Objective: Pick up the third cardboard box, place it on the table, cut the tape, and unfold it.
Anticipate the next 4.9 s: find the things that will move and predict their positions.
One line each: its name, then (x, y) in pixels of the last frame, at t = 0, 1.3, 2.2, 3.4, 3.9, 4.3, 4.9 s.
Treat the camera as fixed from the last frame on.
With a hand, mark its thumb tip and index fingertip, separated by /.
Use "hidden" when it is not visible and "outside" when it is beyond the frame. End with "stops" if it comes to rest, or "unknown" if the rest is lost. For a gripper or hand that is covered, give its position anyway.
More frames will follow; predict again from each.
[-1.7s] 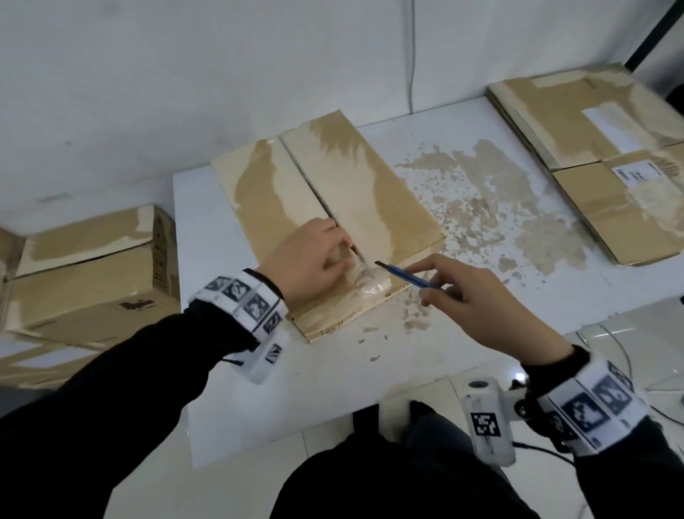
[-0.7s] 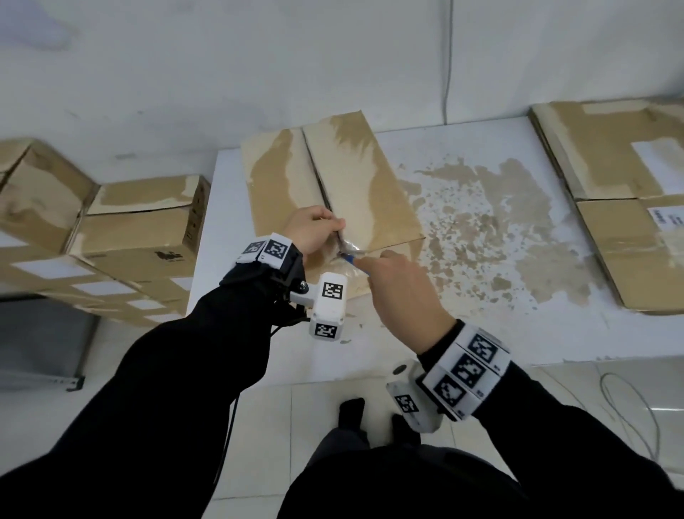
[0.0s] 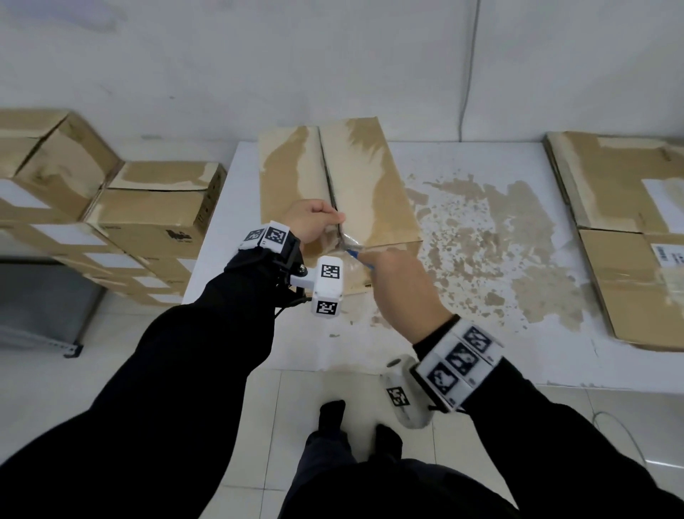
cardboard box with torn tape marks: (337, 201) (378, 224) (337, 232) (330, 236) (329, 234) (334, 229) (340, 230)
blue utility knife: (361, 258) (486, 191) (441, 272) (446, 266) (430, 283) (439, 271) (443, 252)
left hand: (345, 220)/(342, 222) (315, 226)/(317, 213) (386, 275)/(391, 252) (380, 279)/(353, 252) (370, 223)/(366, 243) (369, 232)/(362, 237) (376, 234)/(369, 241)
right hand: (382, 267)/(359, 257) (497, 210)/(487, 204) (451, 276)/(434, 265) (454, 275)/(449, 270) (427, 292)/(419, 285) (437, 281)/(431, 274) (449, 255)/(435, 246)

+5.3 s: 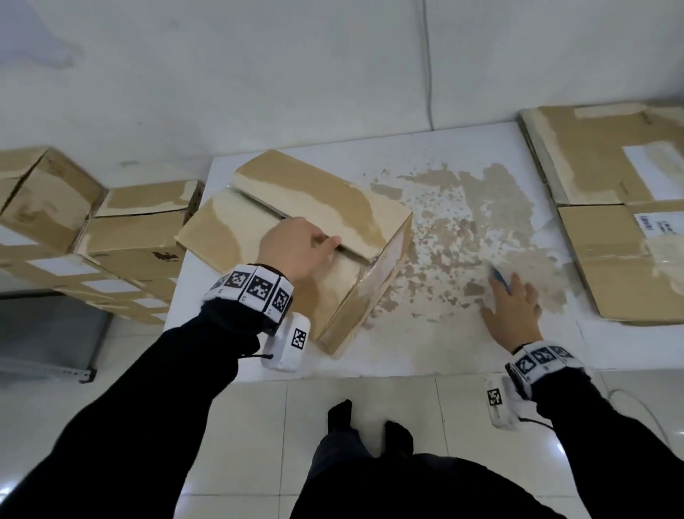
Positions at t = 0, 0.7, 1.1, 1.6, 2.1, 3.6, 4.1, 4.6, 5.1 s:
cardboard box with torn tape marks: (302, 241) (277, 260) (302, 234) (305, 253) (300, 219) (279, 222) (289, 225) (289, 232) (302, 242)
blue utility knife: (500, 280) hidden hidden (513, 305) stops
left hand: (339, 233)/(325, 248) (228, 338)/(253, 300) (288, 335)/(261, 298) (269, 321)/(260, 255) (217, 216)/(212, 191) (310, 223)/(309, 127) (344, 197)/(295, 208) (355, 261)/(301, 192) (318, 306)/(295, 225)
right hand: (486, 299)/(491, 278) (380, 224)/(384, 187) (317, 240)/(307, 233) (378, 259)/(423, 235) (392, 247)/(411, 216) (330, 187)/(316, 170) (416, 195)/(410, 196) (387, 239)/(377, 244) (399, 155)/(400, 163)

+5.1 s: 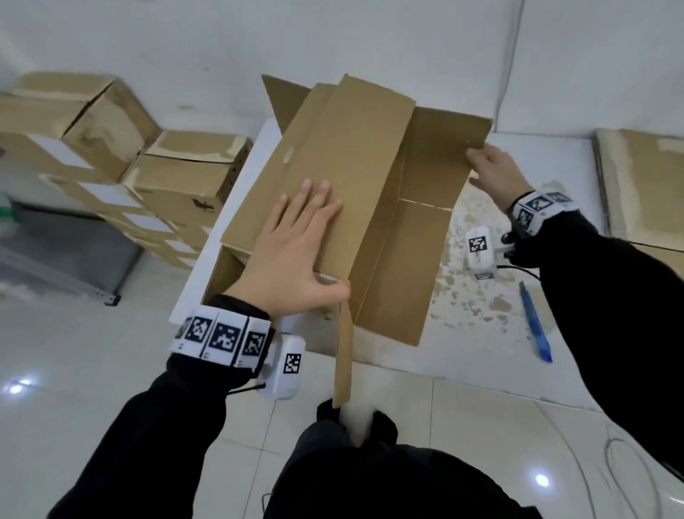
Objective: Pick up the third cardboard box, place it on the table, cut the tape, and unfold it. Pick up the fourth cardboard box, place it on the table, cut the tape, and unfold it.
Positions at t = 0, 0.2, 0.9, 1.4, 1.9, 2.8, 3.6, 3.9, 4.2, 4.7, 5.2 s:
cardboard box with torn tape marks: (342, 219) (340, 207) (360, 237) (357, 237) (357, 243) (363, 249) outside outside outside outside outside
left hand: (349, 285)/(342, 201) (369, 245)/(353, 174) (387, 264)/(383, 215) (324, 269)/(328, 242) (360, 198)/(361, 176) (295, 201)/(282, 207) (641, 197)/(634, 200) (627, 221)/(607, 209) (634, 231)/(602, 210) (544, 350)/(562, 359) outside
right hand: (459, 151)/(457, 160) (417, 201)/(421, 182) (435, 289)/(457, 270) (394, 276)/(422, 259) (364, 197)/(371, 180) (453, 247)/(462, 242) outside outside outside outside (408, 468)/(401, 468)

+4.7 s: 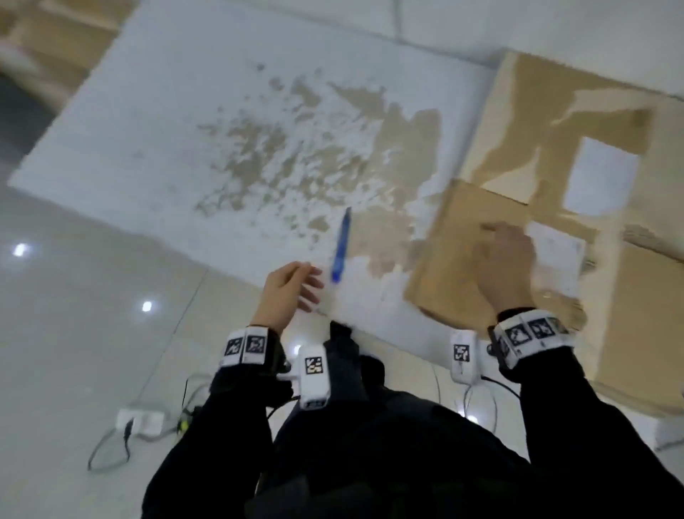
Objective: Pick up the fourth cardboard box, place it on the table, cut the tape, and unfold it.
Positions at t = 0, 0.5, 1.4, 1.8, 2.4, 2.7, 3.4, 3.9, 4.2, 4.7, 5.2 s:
cardboard box with torn tape marks: hidden hidden outside outside outside (37, 10) outside (83, 73) (135, 116) (250, 142) (311, 132)
left hand: (306, 266)/(320, 277) (173, 466)/(186, 465) outside outside outside outside outside outside outside (36, 49)/(67, 50) (159, 35)/(167, 42)
right hand: (480, 244)/(483, 228) (188, 348)/(190, 349) (6, 232)/(11, 237) outside outside outside outside outside outside (118, 129)/(154, 139) (284, 88)/(271, 103)

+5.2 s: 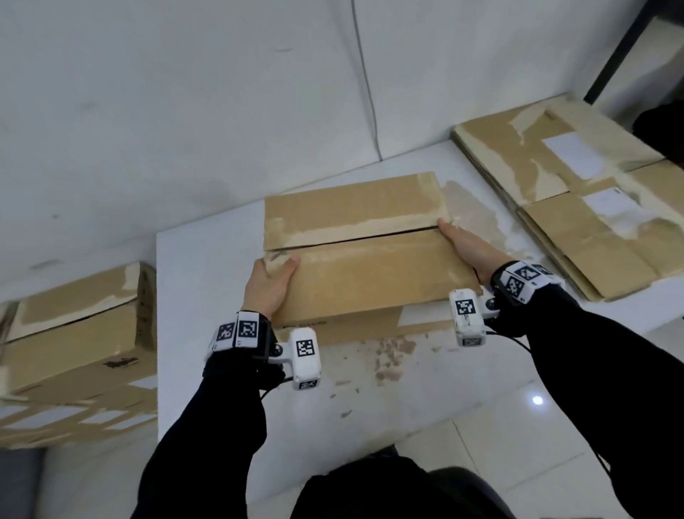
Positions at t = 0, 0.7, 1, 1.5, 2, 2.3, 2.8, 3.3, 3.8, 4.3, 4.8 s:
blue utility knife: (512, 308) (512, 308) (512, 308) (512, 308) (512, 308) (499, 298) (326, 223) (244, 215) (225, 212) (239, 215) (234, 214)
cardboard box with torn tape marks: (366, 255) (354, 227) (332, 222) (336, 230) (298, 254) (278, 268) (304, 276) (318, 274) (327, 280) stops
left hand: (295, 252)/(273, 258) (351, 216)/(317, 208) (459, 235)/(381, 188) (405, 280)/(342, 252) (336, 269)/(273, 259) (291, 299)/(247, 284) (259, 319)/(204, 305) (253, 248)/(222, 223) (258, 253)/(226, 225) stops
right hand: (438, 218)/(426, 237) (445, 230)/(466, 206) (442, 279)/(437, 244) (447, 218)/(438, 191) (429, 277)/(414, 258) (501, 314)/(513, 307) (341, 221)/(328, 218) (254, 209)/(262, 210) (243, 199)/(241, 208) (254, 208)/(257, 213) (247, 206)/(250, 208)

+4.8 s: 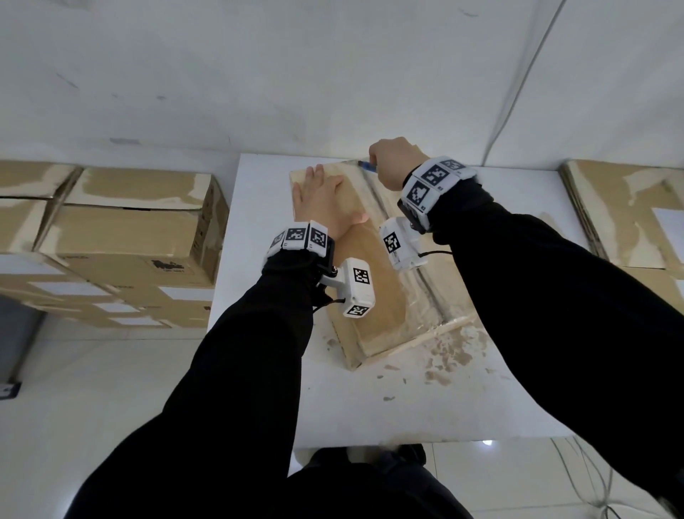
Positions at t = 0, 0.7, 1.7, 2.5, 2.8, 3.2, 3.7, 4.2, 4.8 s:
blue utility knife: (368, 166) (384, 201) (468, 338) (482, 349) (492, 356) (499, 363) (513, 376) (515, 365) (504, 361)
cardboard box with torn tape marks: (383, 260) (384, 257) (387, 254) (410, 264) (417, 267) (420, 266) (420, 265) (426, 269) (425, 267)
left hand: (364, 213)/(341, 175) (363, 213)/(340, 176) (362, 214)/(340, 176) (404, 324)/(432, 295) (400, 326)/(430, 295) (399, 320)/(431, 292) (402, 319)/(431, 295) (429, 306)/(420, 312) (445, 286)/(435, 295)
right hand: (382, 163)/(378, 166) (397, 193)/(392, 195) (494, 349)/(481, 350) (488, 351)/(468, 341) (492, 350)/(473, 343) (490, 354)/(471, 346) (508, 367)/(486, 362) (491, 356)/(474, 341) (494, 361)/(470, 333)

